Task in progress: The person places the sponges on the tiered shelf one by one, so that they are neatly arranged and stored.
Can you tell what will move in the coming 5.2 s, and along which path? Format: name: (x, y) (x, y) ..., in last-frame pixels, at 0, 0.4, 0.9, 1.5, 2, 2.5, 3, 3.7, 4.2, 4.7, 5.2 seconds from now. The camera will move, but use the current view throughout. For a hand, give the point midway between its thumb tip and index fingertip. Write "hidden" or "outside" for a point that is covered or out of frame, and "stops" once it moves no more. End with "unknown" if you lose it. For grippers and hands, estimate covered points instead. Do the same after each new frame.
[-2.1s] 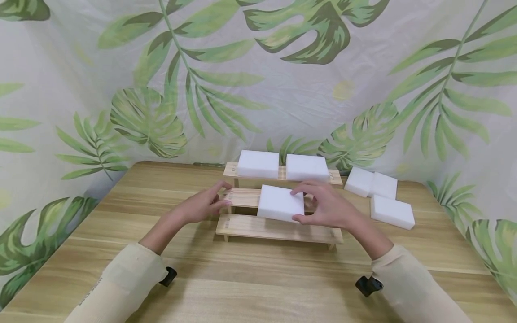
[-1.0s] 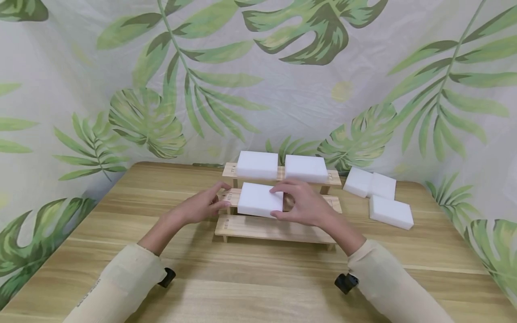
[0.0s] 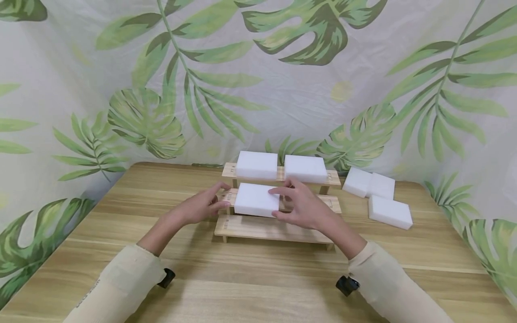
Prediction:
right hand: (261, 202) (262, 202) (260, 200) (260, 199) (259, 197) (258, 196) (258, 196) (265, 196) (289, 197) (320, 200) (348, 203)

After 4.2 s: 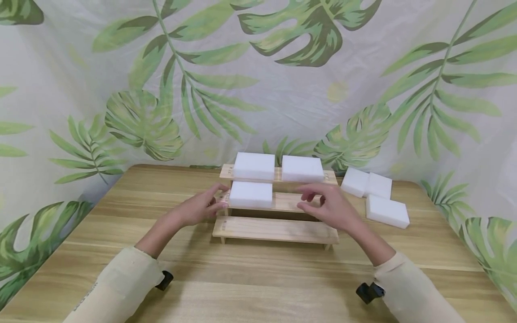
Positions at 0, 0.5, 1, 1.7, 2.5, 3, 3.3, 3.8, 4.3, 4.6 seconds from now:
white rectangular sponge: (387, 211) (387, 211) (387, 211) (387, 211) (385, 213) (380, 216) (378, 214) (371, 209) (367, 207) (361, 205)
right hand: (287, 198) (317, 200) (345, 202) (379, 207) (379, 215) (376, 217) (375, 217) (368, 212) (366, 209) (360, 209)

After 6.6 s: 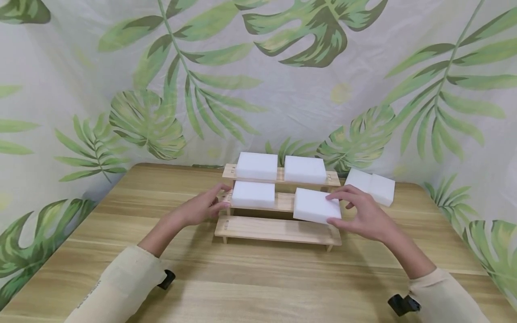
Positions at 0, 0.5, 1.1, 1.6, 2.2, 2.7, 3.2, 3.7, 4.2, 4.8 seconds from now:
white rectangular sponge: (317, 206) (312, 205) (309, 202) (308, 201) stops
right hand: (316, 209) (311, 207) (309, 205) (308, 204) (307, 201) (306, 200) (306, 199) (306, 199) (307, 199) (331, 198)

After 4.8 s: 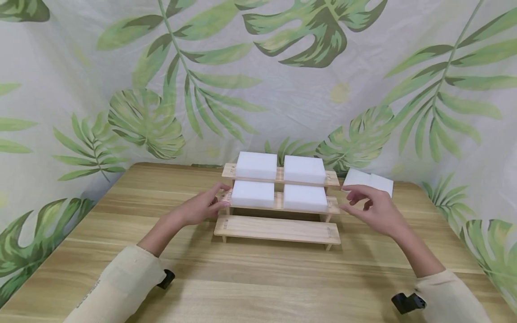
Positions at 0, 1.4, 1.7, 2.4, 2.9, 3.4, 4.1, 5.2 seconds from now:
white rectangular sponge: (380, 185) (379, 189) (379, 189) (379, 196) (379, 195) (380, 198) (390, 201) (375, 193)
right hand: (330, 198) (365, 196) (366, 198) (366, 205) (364, 202) (369, 204) (383, 206) (369, 197)

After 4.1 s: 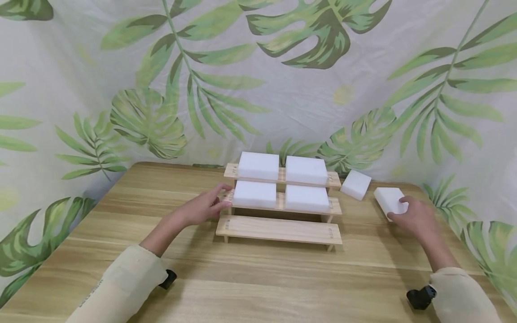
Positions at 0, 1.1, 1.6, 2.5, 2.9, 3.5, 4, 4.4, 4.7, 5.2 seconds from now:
white rectangular sponge: (391, 202) (377, 195) (372, 193) (345, 204) (332, 209) (316, 216) (301, 224) (290, 227) (282, 230) (270, 233)
right hand: (384, 208) (370, 198) (369, 197) (342, 209) (333, 213) (318, 220) (302, 229) (292, 233) (284, 235) (273, 238)

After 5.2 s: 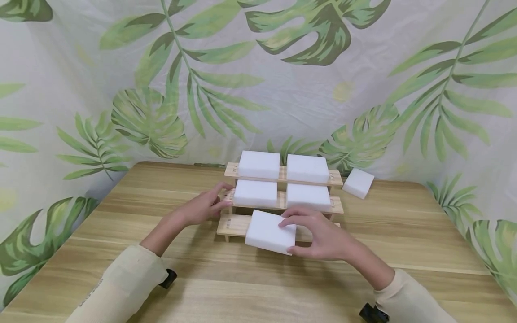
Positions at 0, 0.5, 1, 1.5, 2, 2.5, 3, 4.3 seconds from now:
white rectangular sponge: (271, 232) (262, 232) (258, 232) (259, 231) (260, 231) (257, 228) (254, 224) (253, 222)
right hand: (273, 237) (265, 237) (261, 238) (264, 239) (264, 236) (261, 231) (259, 227) (256, 224)

